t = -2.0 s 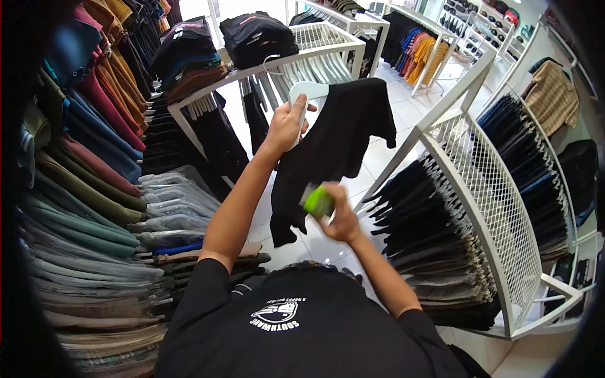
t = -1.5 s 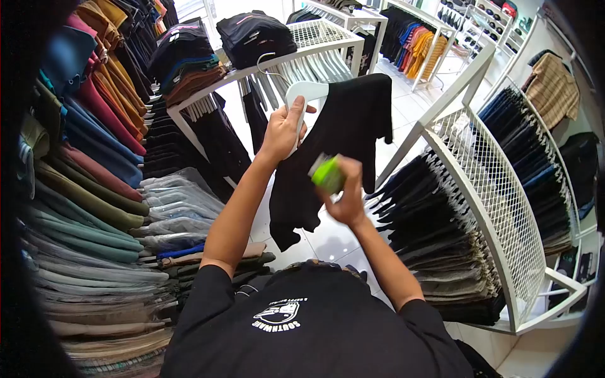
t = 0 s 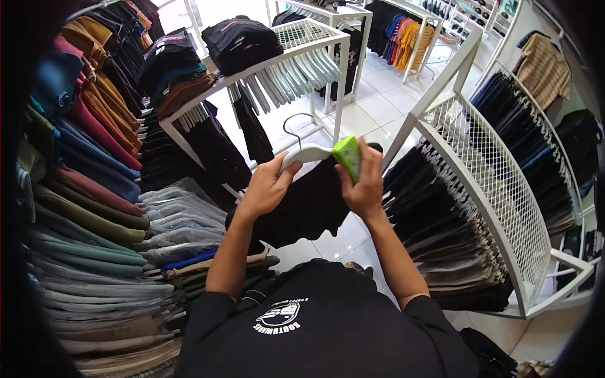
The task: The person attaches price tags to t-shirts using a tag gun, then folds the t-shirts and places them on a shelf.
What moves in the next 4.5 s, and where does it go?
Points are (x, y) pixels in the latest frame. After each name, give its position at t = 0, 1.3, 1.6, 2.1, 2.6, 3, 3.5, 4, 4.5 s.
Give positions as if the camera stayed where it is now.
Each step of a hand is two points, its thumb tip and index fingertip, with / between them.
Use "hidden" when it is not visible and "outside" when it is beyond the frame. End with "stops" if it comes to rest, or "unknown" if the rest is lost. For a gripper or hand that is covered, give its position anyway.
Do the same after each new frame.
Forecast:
black t-shirt with pink print: (307, 206) (330, 194) (317, 216) (297, 182) (329, 194) (370, 221) (473, 291) (483, 311) (420, 277)
white hanger with red label: (304, 154) (295, 187) (307, 197) (309, 204) (331, 214) (366, 192) (478, 261) (496, 283) (433, 223)
green handheld tool: (348, 157) (401, 156) (345, 167) (346, 166) (384, 188) (414, 220) (522, 291) (535, 279) (535, 283)
left hand: (298, 161)/(299, 163) (282, 190)/(291, 176) (288, 191)/(302, 181) (292, 196)/(301, 190) (314, 206)/(326, 200) (364, 195)/(359, 197) (477, 265)/(467, 262) (496, 290)/(488, 283) (430, 238)/(424, 219)
right hand: (338, 167)/(364, 137) (392, 157)/(407, 145) (345, 180)/(352, 145) (345, 179)/(348, 147) (379, 200)/(393, 176) (404, 224)/(432, 208) (514, 292)/(528, 294) (532, 280)/(542, 281) (454, 267)/(452, 259)

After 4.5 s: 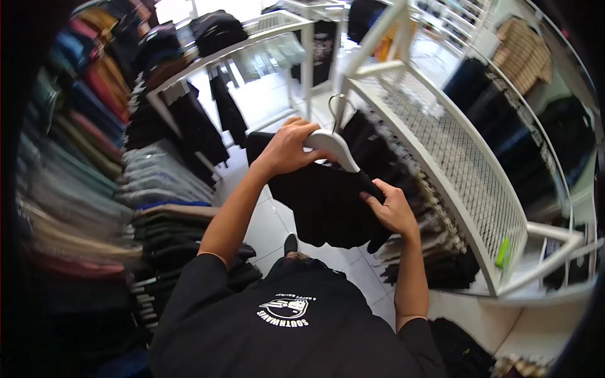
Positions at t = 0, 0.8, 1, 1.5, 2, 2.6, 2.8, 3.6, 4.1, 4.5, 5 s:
black t-shirt with pink print: (321, 200) (192, 141) (251, 120) (359, 174) (439, 195) (452, 156) (447, 160) (446, 155) (446, 154) (442, 151) (443, 148)
white hanger with red label: (328, 143) (240, 94) (267, 89) (397, 108) (492, 149) (492, 113) (484, 122) (481, 132) (477, 125) stops
left hand: (327, 158)/(318, 139) (234, 104)/(230, 101) (248, 97)/(242, 94) (375, 115)/(366, 104) (425, 127)/(415, 107) (469, 95)/(454, 87) (464, 106)/(450, 97) (463, 100)/(455, 101) (463, 98)/(457, 98) stops
right hand: (362, 195)/(364, 190) (282, 118)/(290, 101) (306, 113)/(314, 90) (434, 171)/(446, 162) (494, 218)/(506, 217) (502, 146)/(507, 152) (495, 153)/(498, 158) (483, 140)/(487, 137) (504, 141)/(504, 143) (476, 118)/(477, 118) (477, 121)/(476, 120)

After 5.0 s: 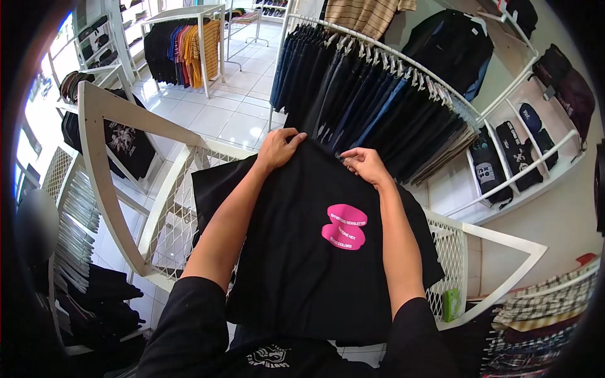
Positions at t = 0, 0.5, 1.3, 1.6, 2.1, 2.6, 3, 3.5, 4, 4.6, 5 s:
black t-shirt with pink print: (317, 246) (316, 246) (316, 246) (317, 248) (331, 260) (333, 256) (335, 259) (334, 271) (326, 276) (331, 332) (332, 326)
left hand: (305, 135)/(298, 138) (312, 133)/(298, 141) (323, 134)/(315, 136) (322, 134)/(314, 135) (319, 167)/(311, 150) (321, 314)/(322, 288) (318, 312)/(315, 290) (305, 312)/(302, 303) (289, 339)/(272, 335) outside outside
right hand: (345, 159)/(343, 155) (356, 153)/(353, 150) (354, 167)/(350, 163) (351, 168)/(345, 182) (413, 223)/(422, 221) (424, 222)/(428, 224) (435, 218)/(438, 219) (400, 264)/(410, 252) (371, 370)/(377, 362) outside outside

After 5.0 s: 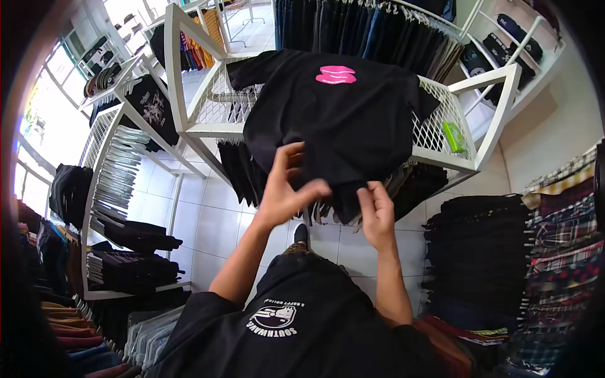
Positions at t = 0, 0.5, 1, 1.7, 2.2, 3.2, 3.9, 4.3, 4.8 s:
black t-shirt with pink print: (331, 125) (331, 115) (328, 97) (330, 106) (282, 92) stops
white hanger with red label: hidden hidden (316, 119) (343, 128) (339, 133) (122, 256) (85, 249) (90, 240) (87, 239)
left hand: (325, 183)/(302, 147) (264, 140)/(274, 116) (301, 90)/(307, 83) (301, 123)/(305, 109) (282, 136)/(283, 125) (141, 260)/(138, 254) (106, 254)/(106, 249) (105, 244)/(106, 239) (109, 247)/(110, 242)
right hand: (360, 190)/(358, 192) (372, 167)/(374, 154) (357, 80)/(366, 79) (347, 161)/(359, 146) (350, 226)/(355, 218) (167, 231)/(169, 234) (104, 247)/(105, 245) (105, 237)/(107, 236) (107, 240)/(110, 236)

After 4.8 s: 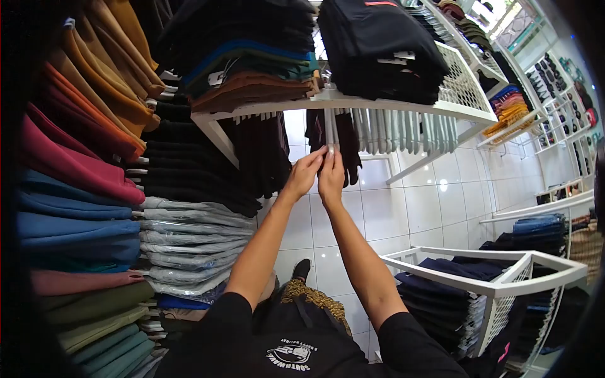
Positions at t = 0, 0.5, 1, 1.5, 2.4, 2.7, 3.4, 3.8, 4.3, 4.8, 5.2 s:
black t-shirt with pink print: (499, 345) (499, 345) (499, 345) (478, 372) (479, 355) (472, 348) (492, 361) outside outside (448, 374) (452, 366)
white hanger with red label: (330, 121) (352, 137) hidden hidden hidden hidden hidden hidden hidden hidden hidden
left hand: (320, 156)/(325, 149) (396, 290)/(394, 282) (457, 376)/(462, 370) (492, 349)/(490, 346) (522, 330)/(522, 324) (524, 309)/(521, 296) (545, 335)/(547, 326) unknown
right hand: (332, 152)/(334, 146) (422, 305)/(429, 296) outside outside (501, 367)/(502, 368) (505, 360)/(499, 364) outside unknown

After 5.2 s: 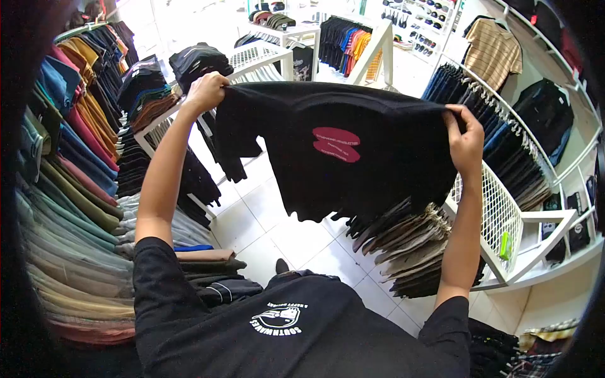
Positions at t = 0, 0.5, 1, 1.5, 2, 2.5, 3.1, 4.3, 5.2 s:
black t-shirt with pink print: (340, 156) (319, 172) (323, 123) (369, 149) (377, 125) (340, 117) (327, 134) (446, 178) (436, 195)
left hand: (221, 88)/(227, 86) (307, 71)/(326, 62) (292, 73)/(295, 33) (372, 72)/(379, 74) (378, 28)/(375, 24) outside (263, 15)/(267, 15) (420, 56)/(407, 57) (407, 120)/(404, 123)
right hand: (447, 111)/(444, 110) (384, 186)/(380, 167) (374, 108)/(371, 97) (383, 153)/(387, 139) (389, 192)/(396, 184) (399, 206)/(404, 200) (433, 210)/(435, 204) (531, 222)/(534, 222) (481, 223)/(485, 228)

